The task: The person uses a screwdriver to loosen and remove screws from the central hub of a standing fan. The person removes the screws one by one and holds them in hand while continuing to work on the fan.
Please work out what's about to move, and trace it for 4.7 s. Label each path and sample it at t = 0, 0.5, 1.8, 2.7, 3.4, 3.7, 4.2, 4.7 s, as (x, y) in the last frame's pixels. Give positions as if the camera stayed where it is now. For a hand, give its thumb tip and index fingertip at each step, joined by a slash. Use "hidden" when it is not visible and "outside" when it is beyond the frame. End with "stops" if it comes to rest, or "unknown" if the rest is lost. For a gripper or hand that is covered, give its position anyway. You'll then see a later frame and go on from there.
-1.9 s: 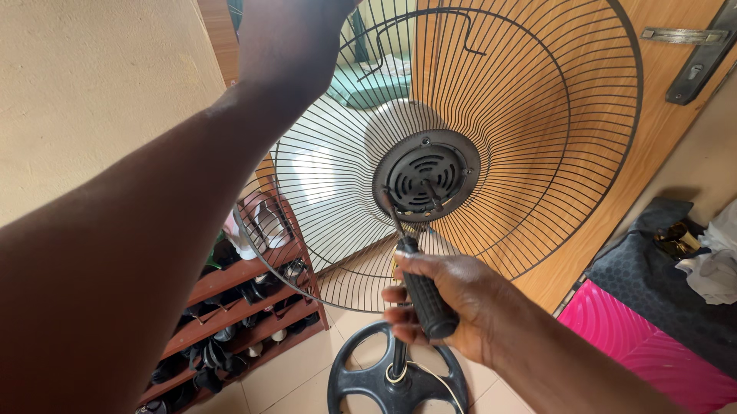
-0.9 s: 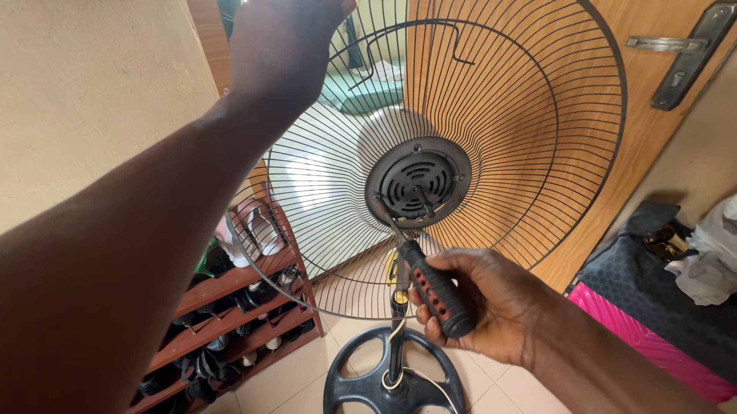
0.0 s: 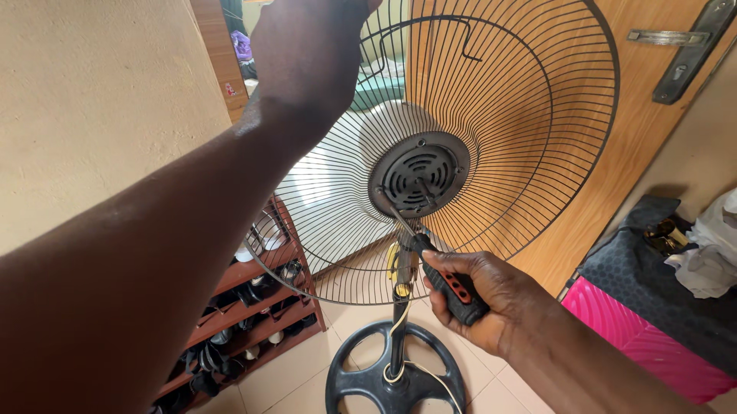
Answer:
left hand: (337, 18)/outside (337, 15)/outside (357, 9)/outside (361, 10)/outside (360, 6)/outside (357, 11)/outside (353, 12)/outside (365, 6)/outside
right hand: (427, 251)/(430, 264) (432, 253)/(430, 265) (429, 272)/(430, 270) (414, 251)/(410, 272) (437, 233)/(417, 263) (444, 248)/(431, 262) (424, 234)/(417, 267) (424, 256)/(431, 268)

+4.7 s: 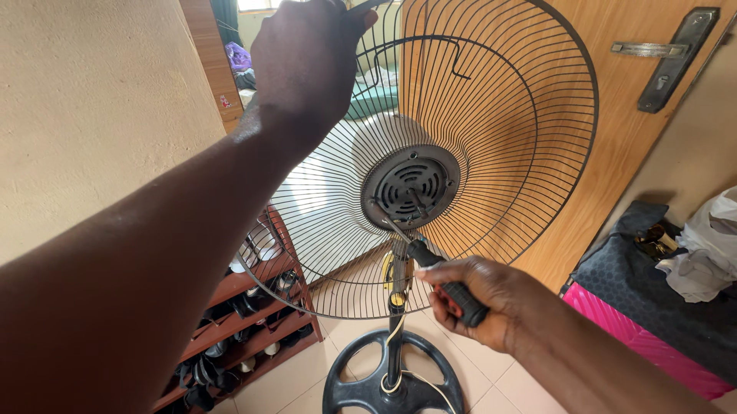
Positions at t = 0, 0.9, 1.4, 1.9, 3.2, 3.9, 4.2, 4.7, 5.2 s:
black and red screwdriver: (436, 271) (428, 265) (433, 280) (430, 275) (427, 285) (429, 275) (431, 274) (428, 284) (433, 281)
left hand: (356, 26)/(363, 12) (354, 25)/(359, 10) (348, 32)/(363, 11) (348, 33)/(366, 7) (350, 33)/(363, 15) (343, 38)/(368, 15) (353, 32)/(369, 15) stops
right hand: (418, 266)/(426, 278) (411, 279)/(430, 291) (443, 267)/(436, 285) (415, 275)/(430, 295) (444, 276)/(429, 286) (443, 264)/(421, 282) (421, 255)/(417, 279) (443, 270)/(426, 295) (433, 266)/(424, 284)

